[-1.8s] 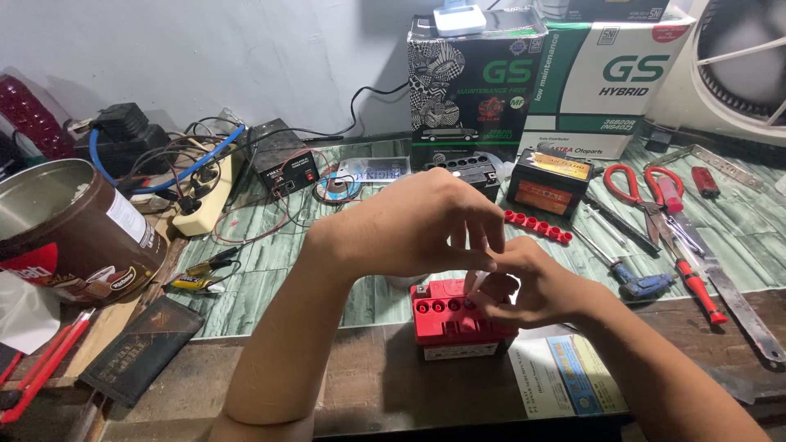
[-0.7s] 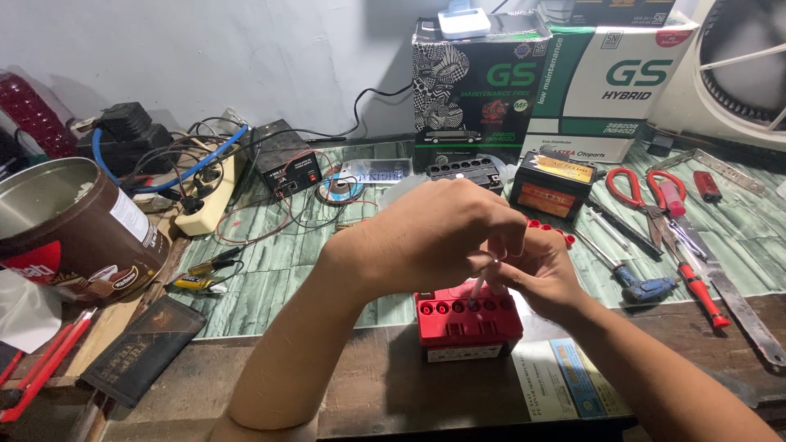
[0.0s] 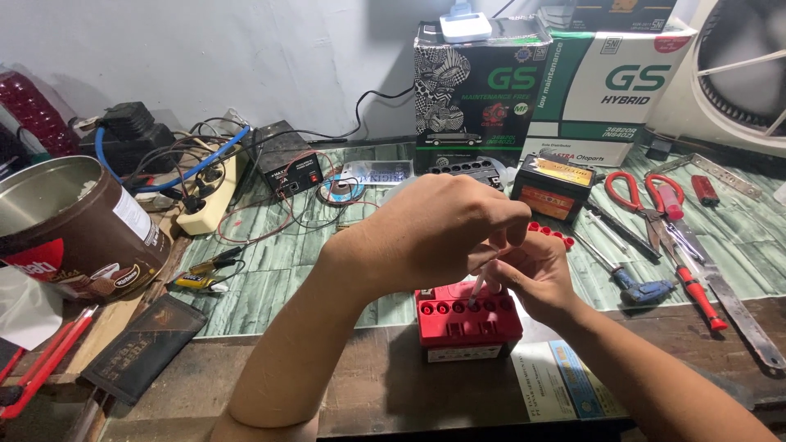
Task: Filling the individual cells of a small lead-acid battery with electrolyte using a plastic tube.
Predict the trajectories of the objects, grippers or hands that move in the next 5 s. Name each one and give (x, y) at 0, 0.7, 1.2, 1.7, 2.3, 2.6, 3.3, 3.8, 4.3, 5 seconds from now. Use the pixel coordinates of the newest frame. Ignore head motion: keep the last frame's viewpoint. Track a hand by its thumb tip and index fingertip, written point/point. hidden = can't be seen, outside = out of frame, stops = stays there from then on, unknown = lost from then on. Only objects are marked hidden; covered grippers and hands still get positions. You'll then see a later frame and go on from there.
thin clear plastic syringe: (483, 274) (482, 271) (481, 269) (481, 266) (482, 263) (481, 262) (481, 263) (482, 261) (484, 253) (432, 131)
left hand: (496, 252)/(499, 245) (487, 244)/(497, 243) (483, 239)/(490, 240) (486, 228)/(490, 232) (478, 219)/(491, 217) (486, 210)/(515, 206) (496, 197)/(527, 194) (506, 197)/(545, 165) (510, 218)/(504, 186) (419, 149)/(427, 31)
right hand: (493, 268)/(482, 255) (490, 267)/(483, 260) (490, 267)/(486, 262) (490, 266)/(490, 261) (487, 264)/(486, 262) (487, 263)/(490, 264) (486, 267)/(491, 266) (485, 268)/(488, 268) (478, 273)/(485, 264) (425, 143)/(448, 30)

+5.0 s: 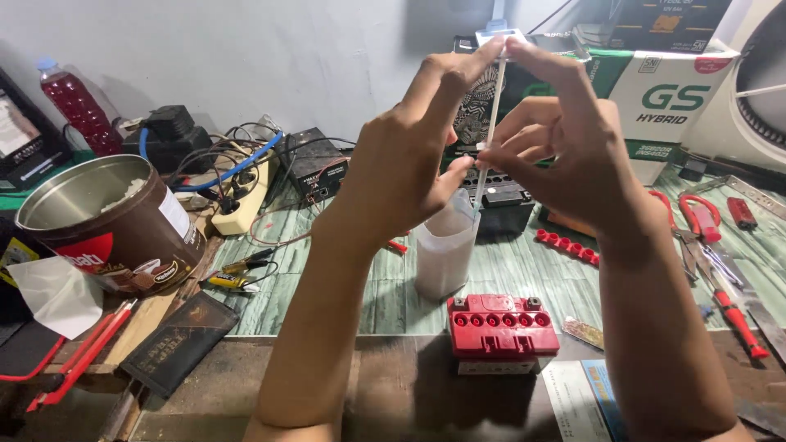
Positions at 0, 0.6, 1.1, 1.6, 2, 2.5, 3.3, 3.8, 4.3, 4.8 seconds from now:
thin clear plastic syringe: (488, 147) (470, 142) (464, 149) (461, 155) (462, 166) (475, 164) (497, 264) (485, 270) (502, 294) (498, 280)
left hand: (468, 164)/(496, 53) (451, 135)/(486, 62) (453, 144)/(465, 78) (449, 150)/(446, 112) (442, 143)/(445, 138) (482, 120)/(473, 116) (510, 173)/(485, 159) (509, 166)/(476, 160) (502, 179)/(491, 188) (504, 284)/(500, 282)
right hand: (479, 159)/(511, 52) (470, 152)/(505, 87) (469, 155)/(493, 92) (466, 147)/(467, 106) (476, 140)/(475, 130) (483, 145)/(493, 129) (498, 250)/(492, 233) (486, 252)/(485, 248) (512, 280)/(519, 275) (504, 270)/(523, 275)

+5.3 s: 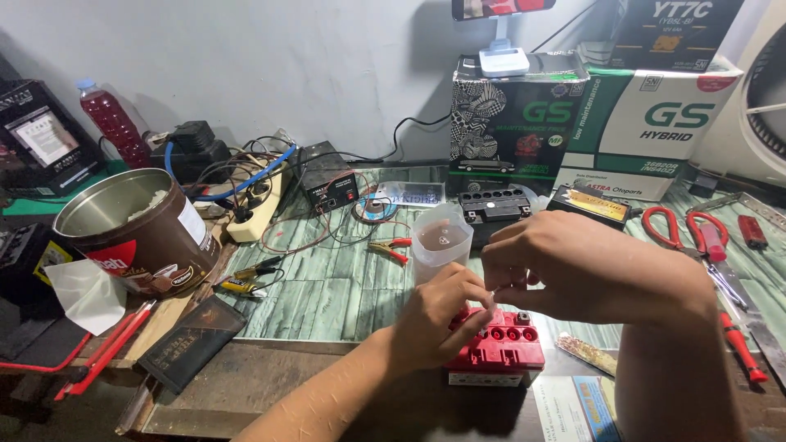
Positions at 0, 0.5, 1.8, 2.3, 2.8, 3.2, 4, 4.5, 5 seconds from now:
thin clear plastic syringe: (486, 303) (489, 305) (488, 308) (489, 303) (494, 298) stops
right hand: (489, 293)/(519, 295) (502, 288)/(528, 293) (499, 287)/(510, 291) (505, 280)/(512, 280) (513, 276)/(517, 272) (515, 277)/(517, 270) (523, 274)/(530, 271) (517, 267)/(533, 260) (526, 266)/(540, 258)

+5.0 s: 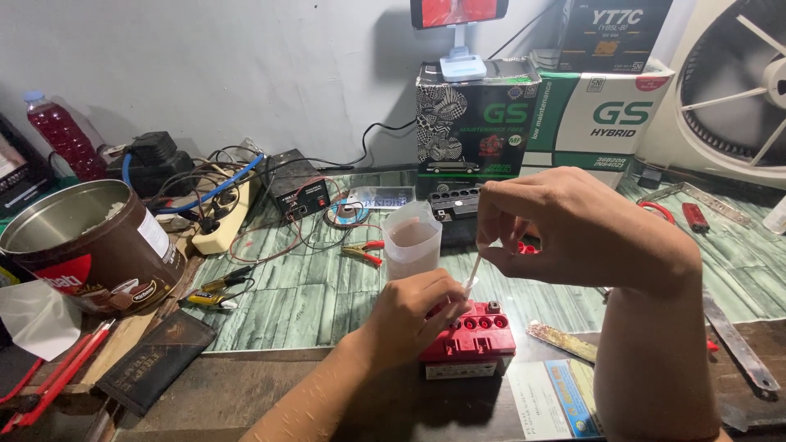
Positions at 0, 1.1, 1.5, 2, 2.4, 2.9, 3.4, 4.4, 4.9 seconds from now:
thin clear plastic syringe: (469, 285) (469, 283) (468, 283) (468, 283) (465, 284) (424, 249) (432, 196) (422, 181) (422, 189)
left hand: (465, 301)/(459, 304) (465, 300)/(457, 305) (463, 299)/(454, 306) (465, 300)/(455, 305) (466, 303)/(452, 308) (437, 281)/(445, 274) (395, 269)/(393, 239) (393, 258)/(382, 233) (396, 254)/(377, 229)
right hand: (491, 251)/(502, 242) (492, 249)/(504, 238) (492, 247)/(504, 239) (489, 238)/(502, 234) (477, 240)/(489, 231) (425, 262)/(400, 188) (429, 210)/(433, 115) (420, 180)/(424, 122) (421, 174)/(416, 159)

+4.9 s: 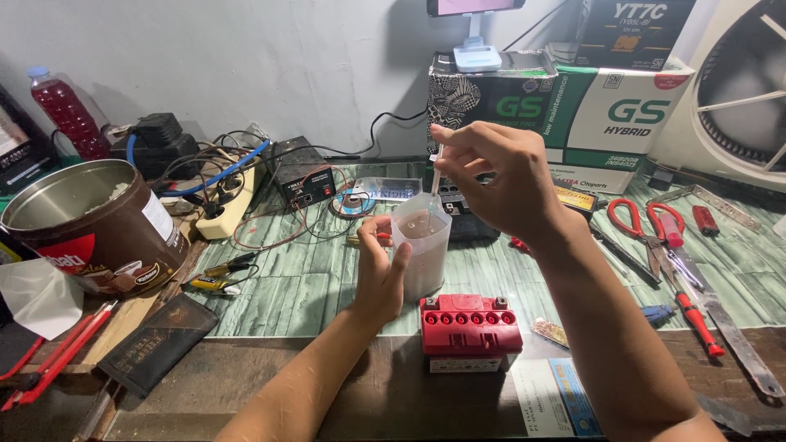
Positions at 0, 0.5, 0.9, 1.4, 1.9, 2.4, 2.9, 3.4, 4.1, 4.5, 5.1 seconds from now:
thin clear plastic syringe: (436, 178) (452, 168) (481, 240) (441, 261) (443, 265) (446, 292) (445, 282) (447, 280) (448, 278) (450, 278) (454, 283)
left hand: (405, 244)/(385, 218) (405, 245)/(389, 220) (405, 246)/(393, 222) (405, 246)/(393, 223) (403, 246)/(391, 221) (452, 301)/(448, 296) (452, 294)/(447, 296) (452, 290)/(441, 299) (452, 288)/(438, 301) (453, 289)/(435, 303) (459, 294)/(447, 297)
right hand: (436, 163)/(432, 146) (462, 142)/(464, 133) (486, 227)/(483, 202) (441, 242)/(444, 231) (445, 247)/(445, 236) (448, 289)/(469, 276) (453, 274)/(464, 273) (455, 267)/(459, 271) (458, 266)/(462, 267) (463, 260)/(466, 257) (467, 254)/(472, 251)

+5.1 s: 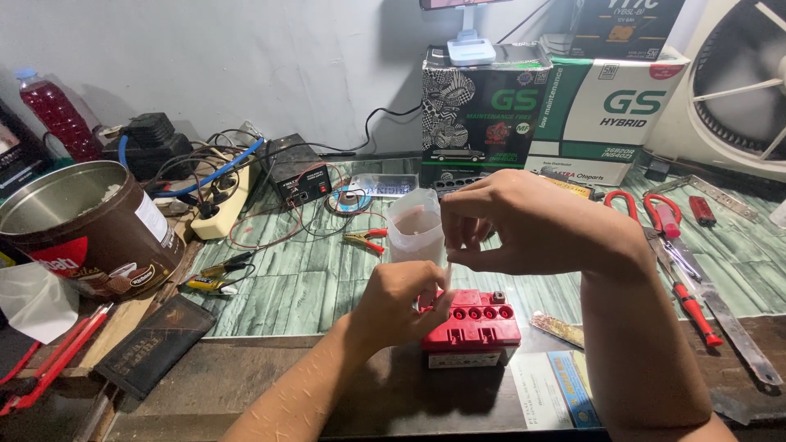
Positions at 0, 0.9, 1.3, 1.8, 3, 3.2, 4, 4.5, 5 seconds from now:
thin clear plastic syringe: (447, 279) (448, 275) (447, 274) (448, 273) (448, 275) (448, 275) (447, 277) (425, 241) (455, 151)
left hand: (453, 290)/(441, 293) (453, 292)/(443, 296) (452, 291)/(441, 299) (454, 292)/(440, 297) (454, 293)/(441, 300) (455, 295)/(442, 299) (453, 296)/(441, 302) (436, 271)/(421, 284) (456, 194)/(433, 196)
right hand: (459, 250)/(464, 247) (452, 243)/(472, 234) (450, 237)/(473, 231) (452, 233)/(474, 227) (455, 214)/(474, 214) (454, 213)/(472, 212) (450, 217)/(471, 221) (437, 237)/(414, 159) (446, 174)/(501, 41)

